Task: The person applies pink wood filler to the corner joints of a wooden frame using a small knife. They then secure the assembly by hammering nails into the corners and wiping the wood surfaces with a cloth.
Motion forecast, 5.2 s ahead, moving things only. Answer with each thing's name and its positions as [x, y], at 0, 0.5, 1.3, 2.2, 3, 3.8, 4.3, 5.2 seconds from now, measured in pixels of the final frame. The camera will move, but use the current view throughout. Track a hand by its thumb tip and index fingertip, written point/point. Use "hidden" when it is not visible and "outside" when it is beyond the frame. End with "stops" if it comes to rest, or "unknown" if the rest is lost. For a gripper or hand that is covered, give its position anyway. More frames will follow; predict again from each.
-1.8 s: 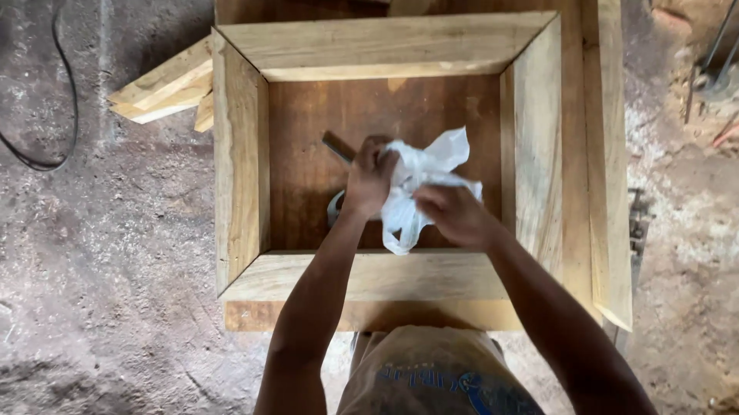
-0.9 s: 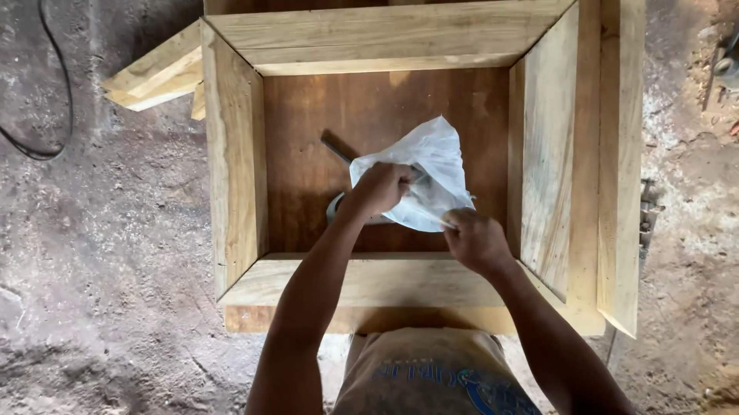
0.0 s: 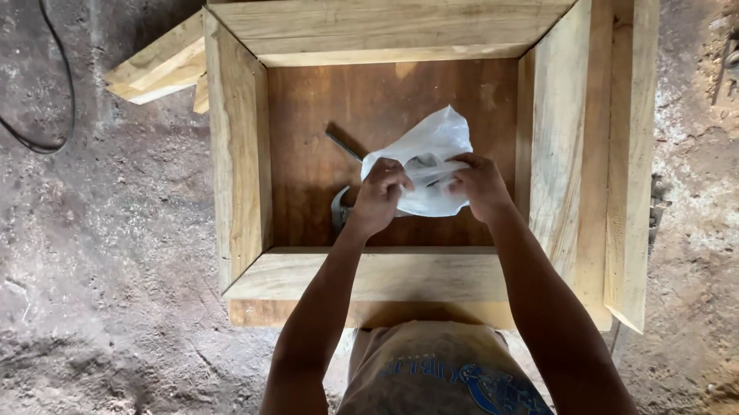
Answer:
white plastic bag: [425, 165] [420, 151] [424, 131] [423, 144] [420, 140] [415, 144] stops
claw hammer: [375, 212] [375, 212] [375, 212] [402, 172] [435, 250] [537, 374] outside outside
small bunch of nails: hidden hidden hidden hidden [410, 152] [344, 201] [350, 205] [350, 205]
left hand: [401, 184]/[410, 183] [403, 158]/[416, 133] [418, 164]/[421, 160] [413, 142]/[416, 141] [411, 156]/[408, 153] [336, 192]/[336, 190] [334, 191]/[334, 192] [441, 252]/[447, 244]
right hand: [455, 173]/[446, 163] [458, 145]/[455, 134] [448, 143]/[444, 144] [421, 213]/[416, 198] [444, 274]/[446, 265] [530, 386]/[526, 358] [542, 411]/[549, 409] [608, 368]/[620, 373]

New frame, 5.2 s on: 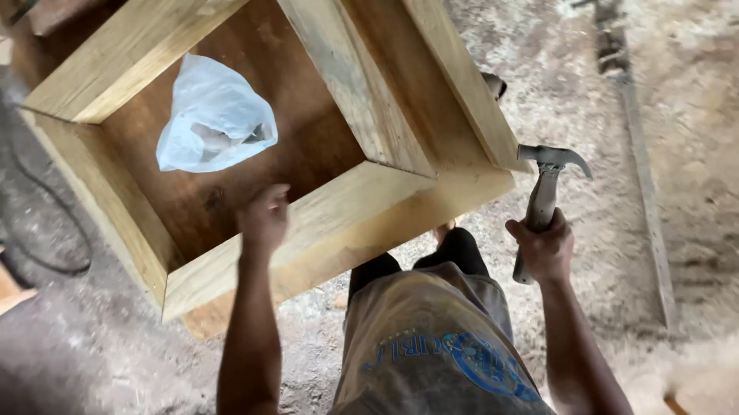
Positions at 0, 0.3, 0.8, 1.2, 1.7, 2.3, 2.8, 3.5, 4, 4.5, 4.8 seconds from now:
claw hammer: [542, 205] [525, 172] [480, 191] [453, 179] [481, 226] [507, 284] [517, 290] [497, 269] [469, 264] [436, 268] [445, 282]
left hand: [284, 197]/[284, 187] [390, 181]/[372, 133] [367, 110]/[395, 77] [360, 106]/[394, 80] [359, 102]/[392, 82] [434, 200]/[430, 147] [448, 186]/[431, 151] [441, 185]/[425, 157] [405, 160]/[424, 143] [441, 166]/[457, 156] [460, 195]/[464, 192]
right hand: [511, 227]/[530, 227] [507, 201]/[523, 191] [450, 210]/[463, 209] [414, 188]/[433, 189] [448, 234]/[462, 241] [489, 291]/[497, 295] [499, 294]/[506, 298] [482, 271]/[487, 275] [452, 275]/[457, 269] [419, 275]/[427, 272] [433, 286]/[450, 277]

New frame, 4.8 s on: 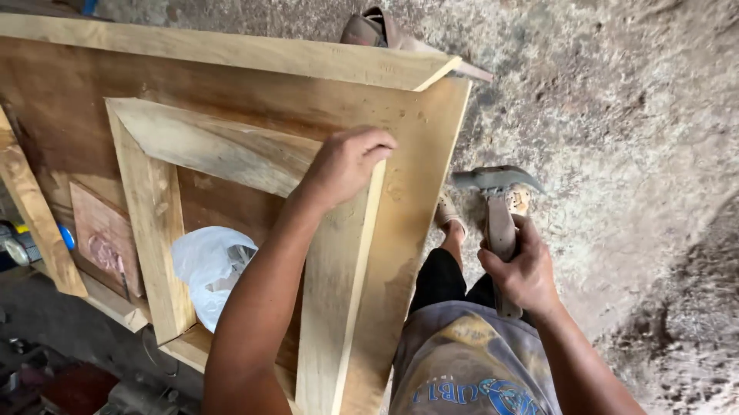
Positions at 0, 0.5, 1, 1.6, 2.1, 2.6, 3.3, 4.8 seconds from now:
claw hammer: [500, 228] [500, 141] [465, 44] [460, 39] outside outside [453, 116] [411, 98]
long mitered wooden plank: [225, 51] [225, 51] [228, 56] [213, 44] outside outside outside outside
left hand: [390, 150]/[391, 143] [320, 136]/[317, 129] [270, 75]/[265, 66] [306, 36]/[301, 31] outside outside [365, 139]/[364, 137] [334, 163]/[282, 118]
right hand: [483, 247]/[499, 220] [476, 168]/[501, 146] [447, 87]/[476, 55] [428, 70]/[449, 41] outside outside [453, 147]/[444, 107] [429, 114]/[398, 72]

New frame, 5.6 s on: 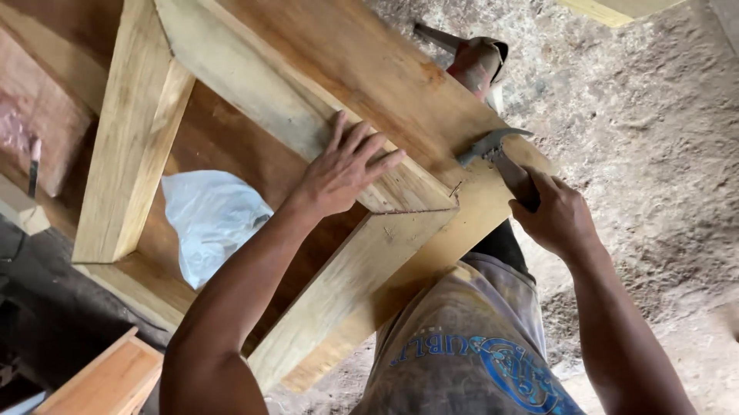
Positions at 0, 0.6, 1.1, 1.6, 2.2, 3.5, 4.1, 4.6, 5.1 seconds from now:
claw hammer: [515, 180] [560, 185] [526, 199] [543, 185] [559, 170] [556, 170] [591, 180] [554, 195] [545, 183]
left hand: [366, 172]/[404, 150] [366, 170]/[404, 153] [365, 172]/[403, 155] [363, 166]/[405, 153] [360, 175]/[400, 159] [455, 196]/[450, 194] [336, 177]/[385, 132] [333, 154]/[383, 143] [336, 157]/[371, 134]
right hand: [512, 203]/[523, 165] [551, 213]/[566, 188] [527, 231]/[528, 176] [543, 212]/[544, 158] [558, 202]/[567, 153] [555, 206]/[552, 150] [577, 215]/[585, 157] [550, 224]/[552, 168] [553, 215]/[547, 161]

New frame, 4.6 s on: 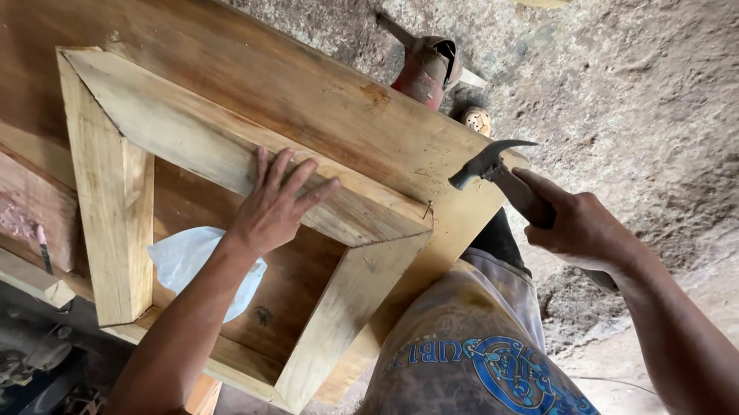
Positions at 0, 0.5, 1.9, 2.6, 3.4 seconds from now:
claw hammer: [525, 201] [513, 190] [562, 149] [517, 187] [499, 209]
left hand: [297, 199]/[339, 182] [301, 199]/[329, 171] stops
right hand: [525, 232]/[519, 171] [526, 224]/[512, 166] [550, 199]/[550, 139] [522, 220]/[514, 156] [508, 228]/[493, 176]

